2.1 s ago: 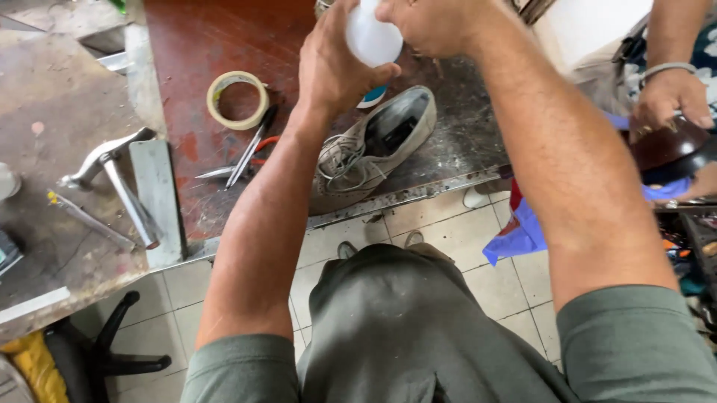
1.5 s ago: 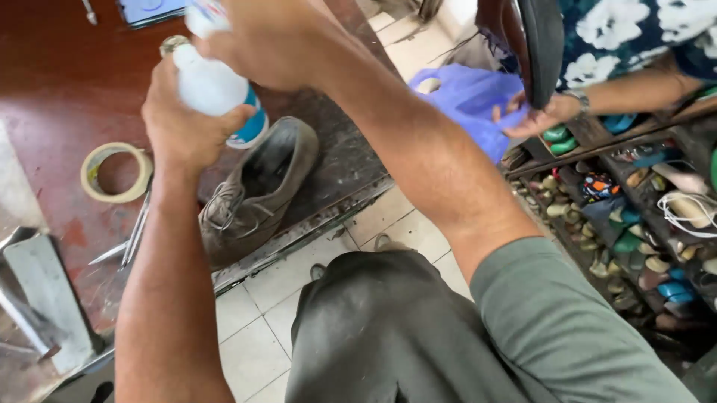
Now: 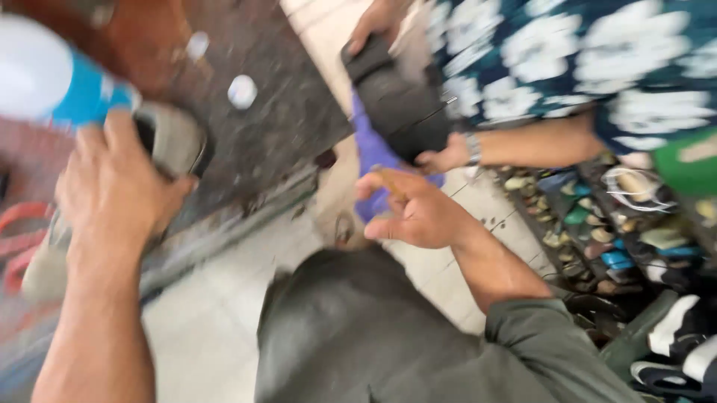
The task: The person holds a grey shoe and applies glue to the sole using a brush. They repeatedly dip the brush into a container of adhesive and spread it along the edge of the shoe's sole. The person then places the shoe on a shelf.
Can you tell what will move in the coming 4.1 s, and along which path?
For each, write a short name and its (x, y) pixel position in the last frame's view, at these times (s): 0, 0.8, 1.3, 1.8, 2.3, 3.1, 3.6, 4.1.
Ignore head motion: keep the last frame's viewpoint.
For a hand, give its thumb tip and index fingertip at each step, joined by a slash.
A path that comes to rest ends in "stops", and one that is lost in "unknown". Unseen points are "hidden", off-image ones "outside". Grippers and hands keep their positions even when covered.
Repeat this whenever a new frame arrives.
grey suede shoe: (157, 151) (194, 367) outside (159, 393) (197, 332) (158, 275) (165, 274) (175, 271)
wooden-handled brush: (389, 185) (235, 302) (88, 373) (141, 352) (247, 236) (111, 19) outside hidden
left hand: (191, 193)/(121, 139) (231, 373)/(159, 294) outside/(124, 329) (149, 379)/(149, 295) (193, 308)/(155, 264) (148, 258)/(93, 240) (158, 255)/(111, 235) (157, 262)/(109, 243)
right hand: (366, 234)/(362, 199) (213, 365)/(209, 280) outside/(63, 354) (136, 382)/(109, 325) (219, 257)/(215, 251) (98, 35)/(97, 4) outside outside

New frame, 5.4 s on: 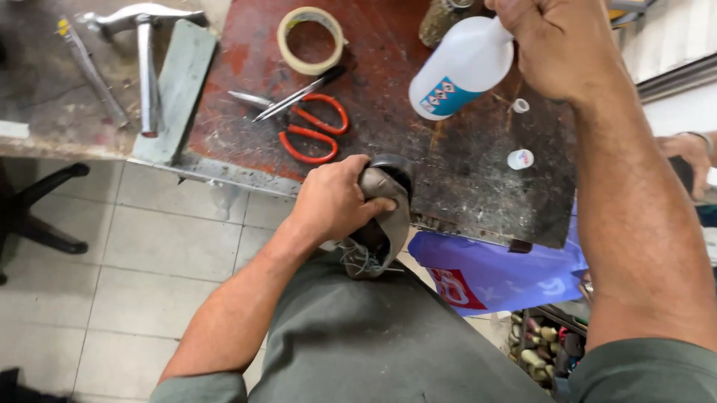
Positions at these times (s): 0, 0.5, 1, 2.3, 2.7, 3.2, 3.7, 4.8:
wooden-handled brush: hidden (538, 3) outside (589, 98) (516, 213) (469, 224) (476, 213) (455, 238)
right hand: outside/(493, 7) outside outside (605, 110)/(624, 103) (494, 205)/(510, 202) (443, 207)/(456, 214) (446, 197)/(455, 202) (426, 208)/(430, 216)

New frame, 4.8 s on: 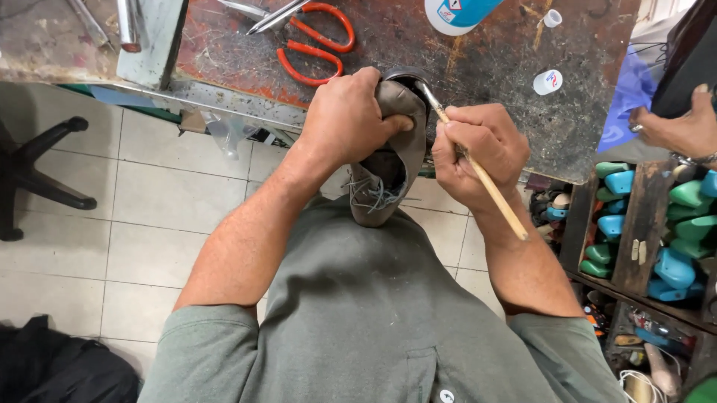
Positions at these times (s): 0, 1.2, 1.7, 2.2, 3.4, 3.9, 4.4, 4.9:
grey suede shoe: (390, 153) (390, 159) (389, 153) (391, 153) (365, 161) (350, 142) (418, 193) (369, 248)
wooden-handled brush: (473, 160) (504, 131) (509, 120) (519, 121) outside outside (550, 235) (447, 256)
left hand: (407, 125)/(373, 97) (404, 132)/(372, 79) (405, 138)/(376, 85) (406, 140)/(376, 86) (364, 139)/(342, 90) (337, 131)/(326, 82) (334, 160)/(352, 132) (332, 220)/(308, 194)
right hand: (442, 129)/(446, 137) (458, 113)/(467, 117) (459, 112)/(470, 114) (462, 111)/(477, 120) (707, 212)/(658, 188) outside (574, 278)/(501, 208) (407, 258)/(442, 216)

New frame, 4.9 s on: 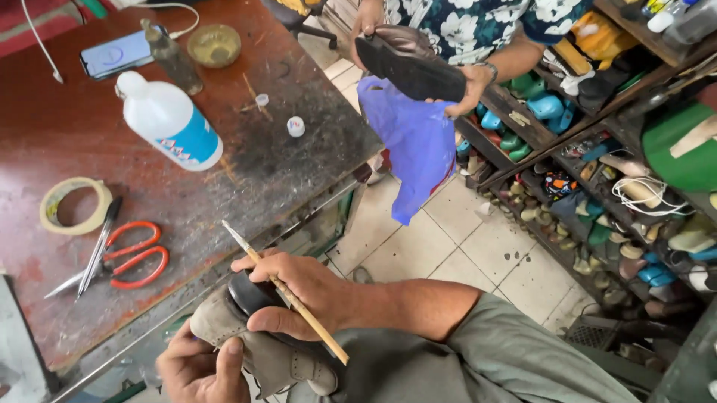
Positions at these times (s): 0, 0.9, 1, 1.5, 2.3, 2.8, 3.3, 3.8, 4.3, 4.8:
grey suede shoe: (260, 336) (250, 338) (242, 328) (237, 305) (218, 322) (226, 317) (225, 323) (232, 310) (231, 286) (245, 239)
wooden-handled brush: (286, 293) (325, 288) (347, 273) (424, 239) (443, 188) (441, 157) (506, 118) (485, 101) (484, 85) (474, 127)
left hand: (233, 342)/(206, 343) (228, 333)/(235, 323) (225, 320)/(227, 322) (226, 267)/(218, 277) (202, 290)/(192, 295) (213, 287)/(205, 291) (211, 295)/(200, 293) (219, 292)/(200, 286) (238, 265)/(220, 270) (251, 215)/(222, 237)
right hand: (255, 323)/(256, 276) (294, 317)/(304, 283) (320, 289)/(324, 266) (397, 249)/(390, 258) (436, 183)/(431, 183) (434, 151)/(428, 153) (489, 114)/(482, 124) (474, 96)/(457, 108) (478, 76)/(458, 85) (502, 115)/(482, 124)

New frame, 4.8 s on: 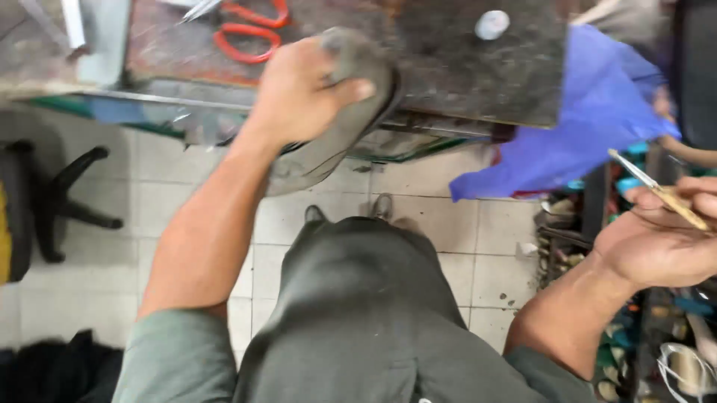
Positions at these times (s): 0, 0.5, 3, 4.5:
grey suede shoe: (342, 112) (335, 108) (300, 121) (299, 114)
wooden-handled brush: (667, 196) (497, 142) outside outside
left hand: (365, 93)/(324, 92) (364, 79)/(318, 82) (392, 81)/(359, 82) (391, 92)/(358, 87)
right hand: outside/(679, 201) (444, 118)/(455, 124) outside outside

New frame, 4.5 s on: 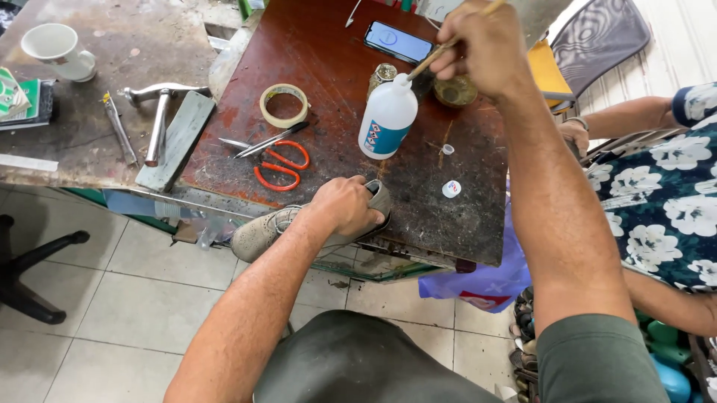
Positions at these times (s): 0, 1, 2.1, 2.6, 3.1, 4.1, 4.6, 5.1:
grey suede shoe: (308, 222) (310, 227) (332, 227) stops
wooden-handled brush: (448, 45) (427, 57) (502, 182) (455, 232) (434, 231) (465, 212) stops
left hand: (385, 218)/(359, 210) (387, 217)/(364, 209) (387, 213)/(364, 201) (382, 212)/(352, 202) (377, 214)/(344, 203) stops
right hand: (456, 23)/(441, 40) (457, 24)/(435, 40) (538, 176)/(520, 175) (433, 229)/(454, 225) (409, 230)/(429, 227) (435, 209)/(455, 208) (440, 211)/(458, 213) (443, 207)/(463, 210)

